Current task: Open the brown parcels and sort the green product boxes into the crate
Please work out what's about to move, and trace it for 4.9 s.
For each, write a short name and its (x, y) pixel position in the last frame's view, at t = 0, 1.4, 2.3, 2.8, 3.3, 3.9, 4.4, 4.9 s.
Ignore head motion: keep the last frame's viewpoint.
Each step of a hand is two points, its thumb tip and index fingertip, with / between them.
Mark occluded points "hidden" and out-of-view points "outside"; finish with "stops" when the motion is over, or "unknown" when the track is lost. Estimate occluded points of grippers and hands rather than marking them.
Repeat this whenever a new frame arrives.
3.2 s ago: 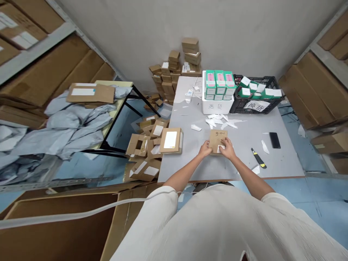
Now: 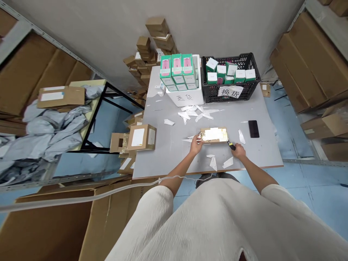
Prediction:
black and yellow utility knife: (232, 146) (213, 132) (222, 132) (234, 134) (241, 138) (238, 136) (235, 139) (236, 145)
left hand: (203, 140)/(200, 135) (207, 148)/(212, 141) (206, 147)/(211, 139) (206, 146)/(211, 140) (218, 143)/(219, 138) stops
right hand: (233, 151)/(234, 147) (213, 135)/(213, 134) (221, 136)/(222, 133) (238, 134)/(237, 135) (244, 139)/(242, 138) (239, 138)/(237, 137) (234, 140)/(237, 144) (234, 146)/(236, 148)

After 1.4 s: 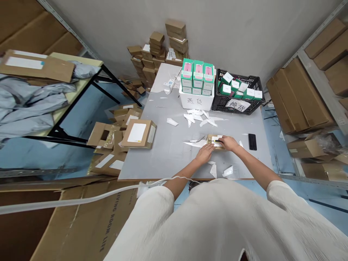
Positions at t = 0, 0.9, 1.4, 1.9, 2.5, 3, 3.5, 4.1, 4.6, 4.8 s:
black and yellow utility knife: (220, 140) (229, 141) (240, 144) (246, 148) (243, 147) (241, 149) (242, 155) (244, 150) (239, 152) (239, 152)
left hand: (211, 154)/(217, 148) (209, 154)/(215, 147) (210, 153)/(215, 147) (222, 151)/(224, 146) (222, 152)/(224, 145) (221, 152)/(223, 145) (220, 152)/(224, 145) (221, 143)/(225, 138) stops
right hand: (220, 142)/(218, 142) (227, 144)/(227, 141) (243, 145)/(240, 146) (247, 150)/(244, 149) (242, 149)/(239, 147) (238, 150)/(239, 154) (238, 155)/(239, 158) (243, 151)/(239, 149) (239, 155)/(235, 150) (238, 155)/(235, 149)

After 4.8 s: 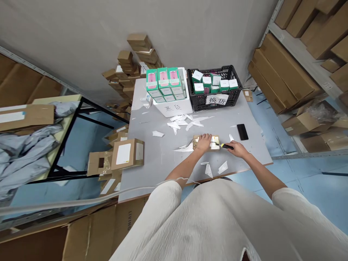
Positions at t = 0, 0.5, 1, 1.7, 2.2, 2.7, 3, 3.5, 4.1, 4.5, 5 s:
black and yellow utility knife: (227, 146) (226, 145) (225, 145) (232, 140) (212, 135) (215, 140) (219, 135) (220, 141) (222, 141) (223, 143) (226, 142)
left hand: (210, 143)/(212, 136) (209, 144)/(211, 135) (207, 145)/(211, 135) (208, 145)/(211, 136) (205, 152)/(204, 141) (206, 142)/(202, 136) (212, 149)/(208, 135) (207, 150)/(211, 141) (207, 151)/(212, 144) (206, 150)/(211, 144) (207, 142)/(209, 135)
right hand: (228, 149)/(224, 144) (227, 148)/(224, 143) (226, 148)/(223, 143) (234, 143)/(232, 136) (214, 138)/(212, 135) (215, 142)/(216, 142) (218, 138)/(220, 138) (217, 140)/(218, 141) (224, 141)/(222, 141) (224, 144)/(226, 147) (228, 143)/(228, 144)

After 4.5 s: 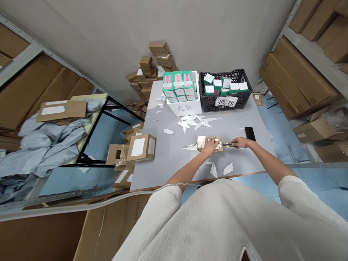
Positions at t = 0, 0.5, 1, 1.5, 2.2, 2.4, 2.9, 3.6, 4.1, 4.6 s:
small taped brown parcel with white labels: (210, 144) (210, 142) (210, 142) (210, 142) (211, 144) (215, 147) (214, 140) (216, 144) (216, 138) (215, 137)
black and yellow utility knife: (229, 144) (233, 143) (229, 147) (232, 141) (224, 139) (229, 138) (228, 142) (232, 136) (224, 135) (214, 135)
left hand: (213, 150)/(218, 144) (214, 142)/(217, 135) (214, 143)/(217, 136) (214, 143)/(215, 136) (205, 149)/(200, 138) (207, 145)/(203, 138) (207, 151)/(204, 142) (205, 143)/(204, 142) (206, 150)/(211, 140) (207, 149)/(211, 139)
right hand: (231, 145)/(233, 148) (235, 144)/(235, 146) (232, 149)/(228, 144) (234, 145)/(232, 140) (223, 142)/(224, 141) (226, 139)/(228, 139) (225, 143)/(227, 144) (230, 138)/(231, 139) (226, 137)/(224, 135) (216, 136)/(215, 136)

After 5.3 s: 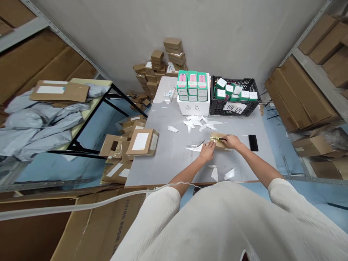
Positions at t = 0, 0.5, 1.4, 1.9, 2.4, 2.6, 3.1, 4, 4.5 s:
black and yellow utility knife: (222, 138) (235, 141) (244, 145) (239, 146) (241, 147) (239, 145) (240, 147) stops
left hand: (212, 153)/(217, 143) (212, 152)/(216, 142) (224, 149)/(225, 143) (220, 150)/(225, 145) (221, 150)/(225, 144) (221, 150)/(225, 144) (222, 150)/(225, 144) (222, 143)/(225, 138) (222, 143)/(226, 137)
right hand: (222, 140)/(223, 141) (234, 142)/(235, 144) (244, 147)/(244, 148) (241, 146)/(239, 146) (242, 148)/(243, 151) (241, 146)/(239, 147) (240, 150)/(241, 152) (243, 151)/(241, 147) (240, 151)/(239, 146)

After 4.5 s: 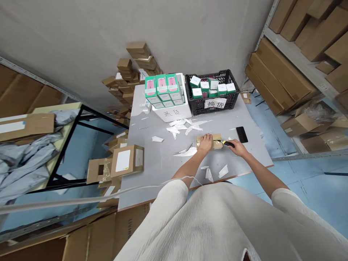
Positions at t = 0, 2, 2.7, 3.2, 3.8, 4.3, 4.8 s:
small taped brown parcel with white labels: (209, 141) (209, 144) (205, 142) (204, 146) stops
black and yellow utility knife: (228, 144) (219, 148) (226, 141) (226, 143) (224, 146) (227, 145) (225, 148)
left hand: (209, 143)/(212, 135) (210, 148)/(208, 141) (205, 155)/(212, 144) (207, 153)/(212, 145) (206, 154)/(212, 147) (208, 147)/(210, 141) (206, 146)/(209, 141)
right hand: (229, 146)/(227, 142) (217, 150)/(219, 148) (226, 142)/(226, 143) (226, 145)/(226, 145) (224, 149)/(226, 149) (226, 147)/(228, 147) (225, 151)/(222, 147)

